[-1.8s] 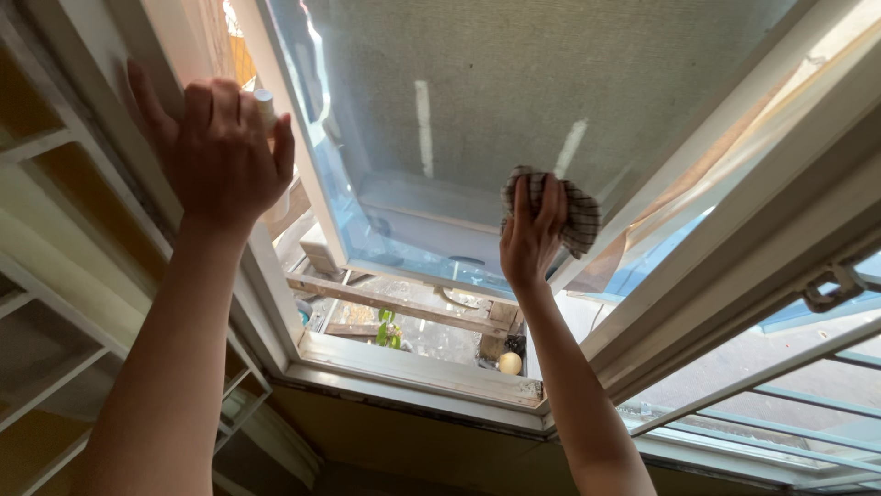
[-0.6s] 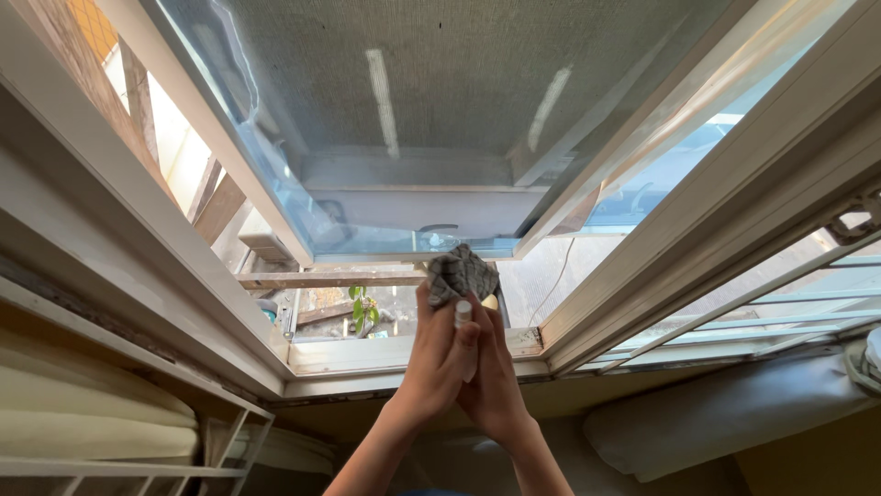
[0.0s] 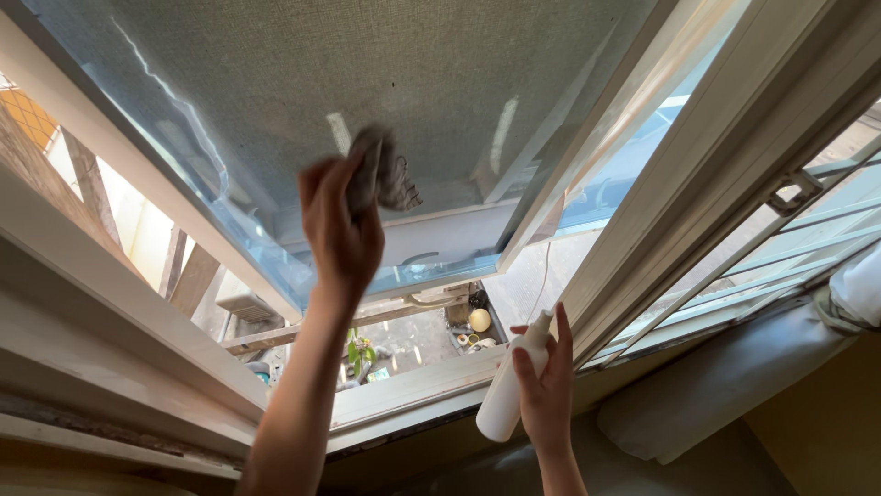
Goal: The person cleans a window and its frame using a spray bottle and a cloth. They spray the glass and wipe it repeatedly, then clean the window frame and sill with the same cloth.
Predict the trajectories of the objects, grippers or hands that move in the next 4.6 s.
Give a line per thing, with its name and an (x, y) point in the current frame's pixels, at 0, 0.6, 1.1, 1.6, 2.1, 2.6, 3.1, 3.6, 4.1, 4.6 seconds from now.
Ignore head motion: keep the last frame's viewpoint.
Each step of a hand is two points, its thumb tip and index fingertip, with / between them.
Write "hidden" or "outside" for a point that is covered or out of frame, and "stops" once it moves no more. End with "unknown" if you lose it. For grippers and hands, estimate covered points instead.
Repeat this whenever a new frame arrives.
checkered cleaning cloth: (379, 174) (385, 167) (354, 204) (281, 184) (245, 101) (383, 100) (236, 103) (353, 201) (450, 87) (290, 137)
white spray bottle: (512, 382) (529, 362) (506, 339) (501, 346) (503, 352) (521, 351) (515, 353) (562, 312) (546, 332) (584, 290)
left hand: (369, 172)/(359, 150) (423, 163)/(438, 131) (380, 181)/(380, 152) (299, 165)/(269, 140) (277, 77)/(238, 42) (414, 93)/(415, 62) (266, 80)/(216, 50) (380, 191)/(372, 167) (483, 84)/(487, 59) (311, 134)/(277, 93)
right hand: (520, 348)/(558, 306) (552, 313)/(561, 281) (524, 291)/(528, 261) (519, 294)/(523, 264) (521, 298)/(525, 268) (537, 299)/(540, 272) (527, 304)/(527, 276) (602, 269)/(612, 243) (574, 286)/(590, 261) (633, 253)/(637, 235)

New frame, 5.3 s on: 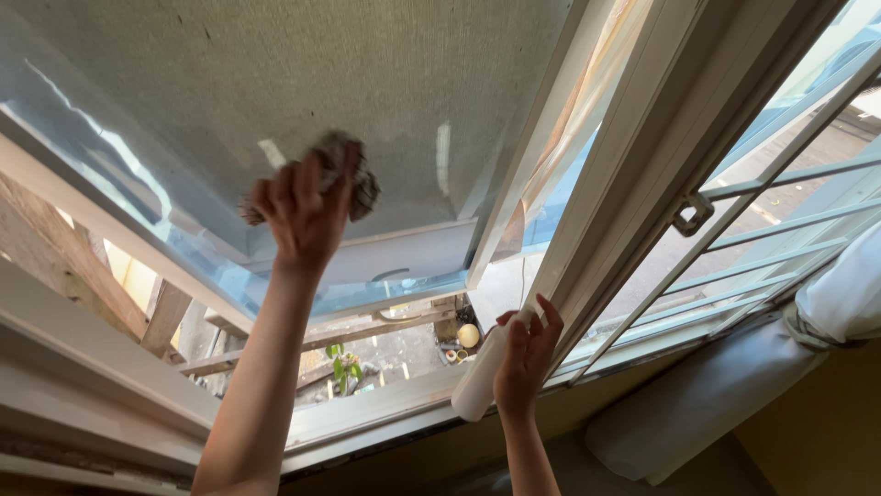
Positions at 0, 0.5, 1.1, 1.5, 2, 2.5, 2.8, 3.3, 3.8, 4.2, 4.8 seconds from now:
checkered cleaning cloth: (319, 179) (456, 191) (459, 183) (252, 206) (340, 234) (321, 106) (342, 227) (394, 71) (82, 91) (468, 74) (71, 7)
white spray bottle: (487, 369) (498, 382) (490, 390) (477, 387) (441, 387) (453, 386) (449, 372) (467, 384) (446, 389) (462, 383) (459, 390)
left hand: (348, 167)/(357, 141) (486, 212)/(488, 193) (489, 194)/(483, 179) (286, 200)/(250, 177) (354, 234)/(360, 219) (344, 109)/(322, 100) (355, 222)/(359, 211) (400, 92)/(410, 71) (118, 75)/(66, 51) (487, 81)/(503, 52) outside
right hand: (519, 321)/(536, 294) (529, 338)/(545, 312) (515, 342)/(526, 316) (502, 338)/(514, 313) (462, 337)/(472, 310) (476, 335)/(486, 309) (476, 325)/(497, 302) (495, 337)/(510, 311) (467, 336)/(478, 311) (485, 333)/(496, 310) (478, 340)/(487, 315)

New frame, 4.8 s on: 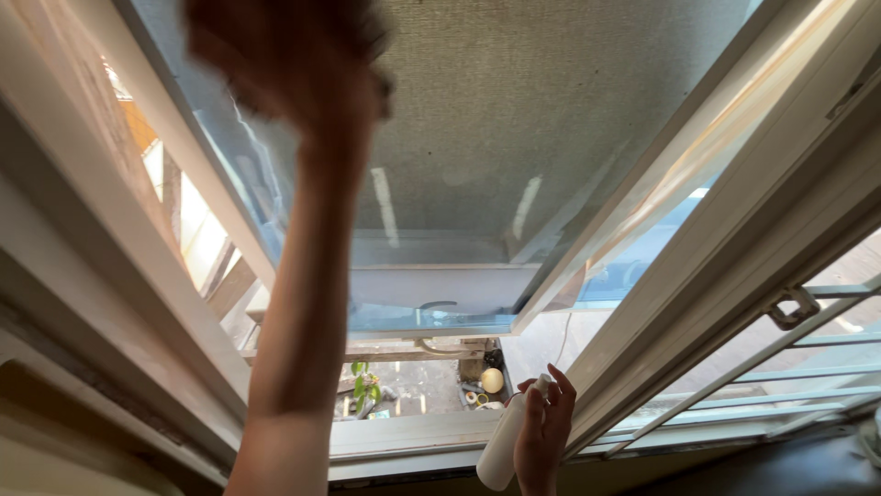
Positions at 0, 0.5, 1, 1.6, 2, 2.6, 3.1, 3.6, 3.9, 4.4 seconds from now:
checkered cleaning cloth: (296, 41) (513, 207) (361, 108) (310, 225) (293, 264) (253, 217) (296, 295) (302, 226) (299, 233) (369, 286)
white spray bottle: (508, 437) (507, 430) (502, 433) (490, 437) (495, 448) (493, 444) (490, 450) (499, 448) stops
left hand: (359, 32)/outside (528, 211)/(537, 188) (395, 112)/(367, 84) (320, 222)/(312, 200) (288, 253)/(274, 248) (253, 208)/(228, 194) (295, 288)/(281, 277) (326, 226)/(303, 206) (324, 225)/(297, 203) (398, 285)/(398, 267)
right hand: (536, 391)/(547, 368) (536, 387)/(548, 365) (527, 388)/(537, 365) (512, 388)/(522, 366) (517, 400)/(525, 381) (513, 395)/(522, 376) (510, 402)/(517, 381) (521, 402)/(529, 383) stops

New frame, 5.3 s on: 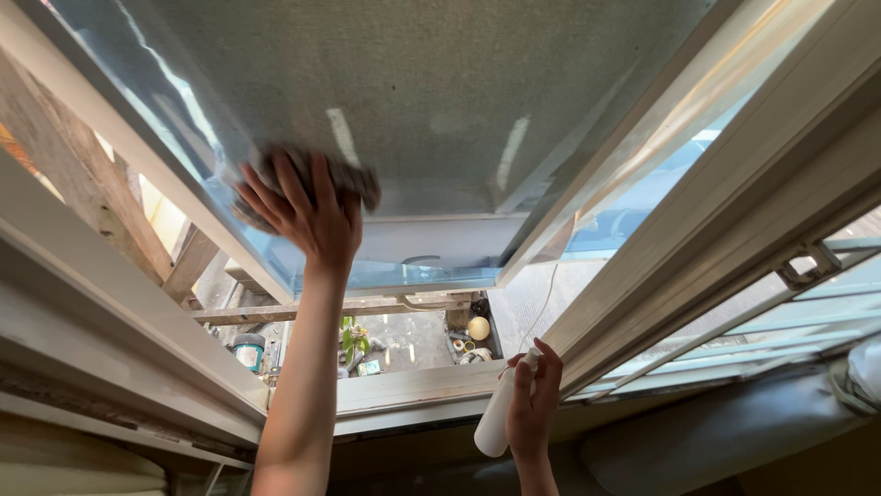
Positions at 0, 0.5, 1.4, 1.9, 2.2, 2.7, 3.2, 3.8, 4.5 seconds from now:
checkered cleaning cloth: (306, 186) (427, 227) (395, 193) (476, 233) (313, 232) (368, 244) (337, 91) (238, 81) (260, 101)
white spray bottle: (502, 406) (502, 400) (516, 405) (516, 404) (493, 397) (465, 394) (480, 405) (475, 407) (493, 410)
left hand: (345, 183)/(320, 153) (441, 234)/(477, 224) (444, 201)/(436, 168) (493, 255)/(521, 238) (350, 229)/(317, 206) (397, 250)/(401, 235) (383, 98)/(361, 62) (300, 93)/(251, 48) (305, 99)/(262, 49)
right hand: (525, 363)/(532, 342) (529, 362)/(537, 341) (538, 364)/(546, 344) (541, 364)/(547, 344) (516, 354)/(523, 333) (483, 351)/(491, 331) (501, 359)/(507, 339) (495, 361)/(501, 339) (516, 364)/(522, 341)

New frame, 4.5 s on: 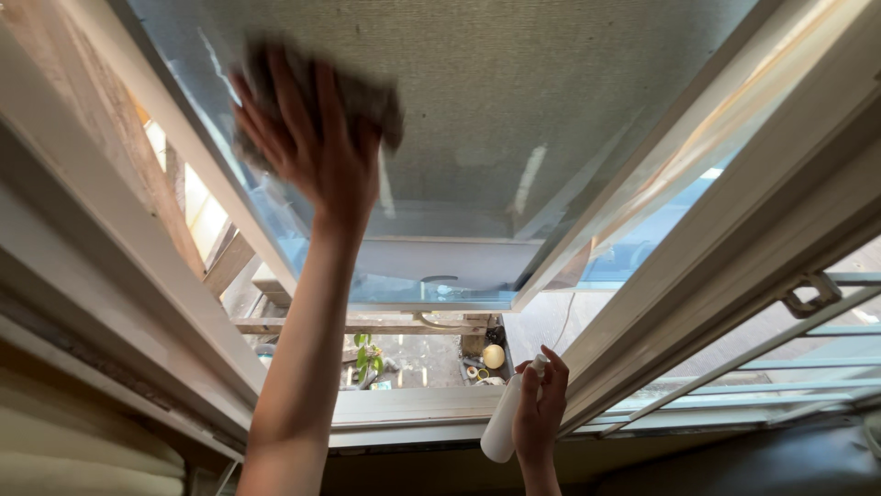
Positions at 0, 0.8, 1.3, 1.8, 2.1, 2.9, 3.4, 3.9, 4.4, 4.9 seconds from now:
checkered cleaning cloth: (317, 107) (412, 64) (495, 194) (266, 60) (381, 188) (429, 249) (370, 366) (409, 402) (412, 406) (349, 411)
white spray bottle: (508, 413) (522, 420) (516, 421) (497, 424) (498, 421) (501, 450) (498, 484) outside outside (442, 487)
left hand: (355, 108)/(323, 64) (466, 66)/(454, 18) (519, 215)/(551, 193) (301, 50)/outside (419, 202)/(422, 174) (408, 245)/(394, 261) (366, 371)/(366, 345) (432, 417)/(440, 387) (434, 413)/(446, 389) (362, 405)/(367, 393)
right hand: (532, 369)/(540, 349) (549, 377)/(557, 358) (541, 378)/(549, 358) (520, 380)/(529, 358) (521, 376)/(531, 358) (515, 409)/(517, 402) (513, 446)/(512, 431) (537, 491)/(534, 476) (485, 479)/(504, 460) (448, 432)/(454, 422)

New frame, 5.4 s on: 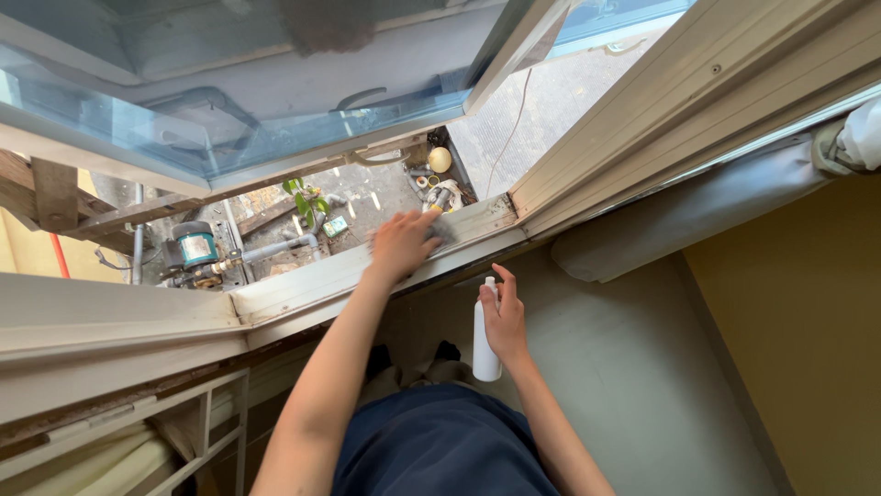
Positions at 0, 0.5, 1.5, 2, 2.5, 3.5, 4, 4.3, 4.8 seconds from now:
checkered cleaning cloth: (417, 238) (396, 237) (396, 237) (388, 239) (386, 238) (372, 240) (402, 233) (333, 261) (324, 344)
white spray bottle: (486, 335) (505, 338) (509, 329) (496, 330) (503, 333) (507, 331) (506, 332) (490, 324) (493, 331)
left hand: (439, 243)/(435, 214) (433, 240)/(405, 236) (432, 249)/(410, 227) (419, 254)/(397, 217) (417, 246)/(392, 237) (407, 241)/(391, 229) (423, 232)/(401, 229) (339, 261)/(316, 250) (321, 349)/(319, 334)
right hand: (484, 286)/(494, 265) (505, 291)/(517, 272) (508, 284)/(519, 265) (491, 288)/(501, 267) (502, 290)/(513, 270) (508, 287)/(519, 267) (502, 289)/(513, 268) (490, 284)/(503, 267) (490, 292)/(499, 269)

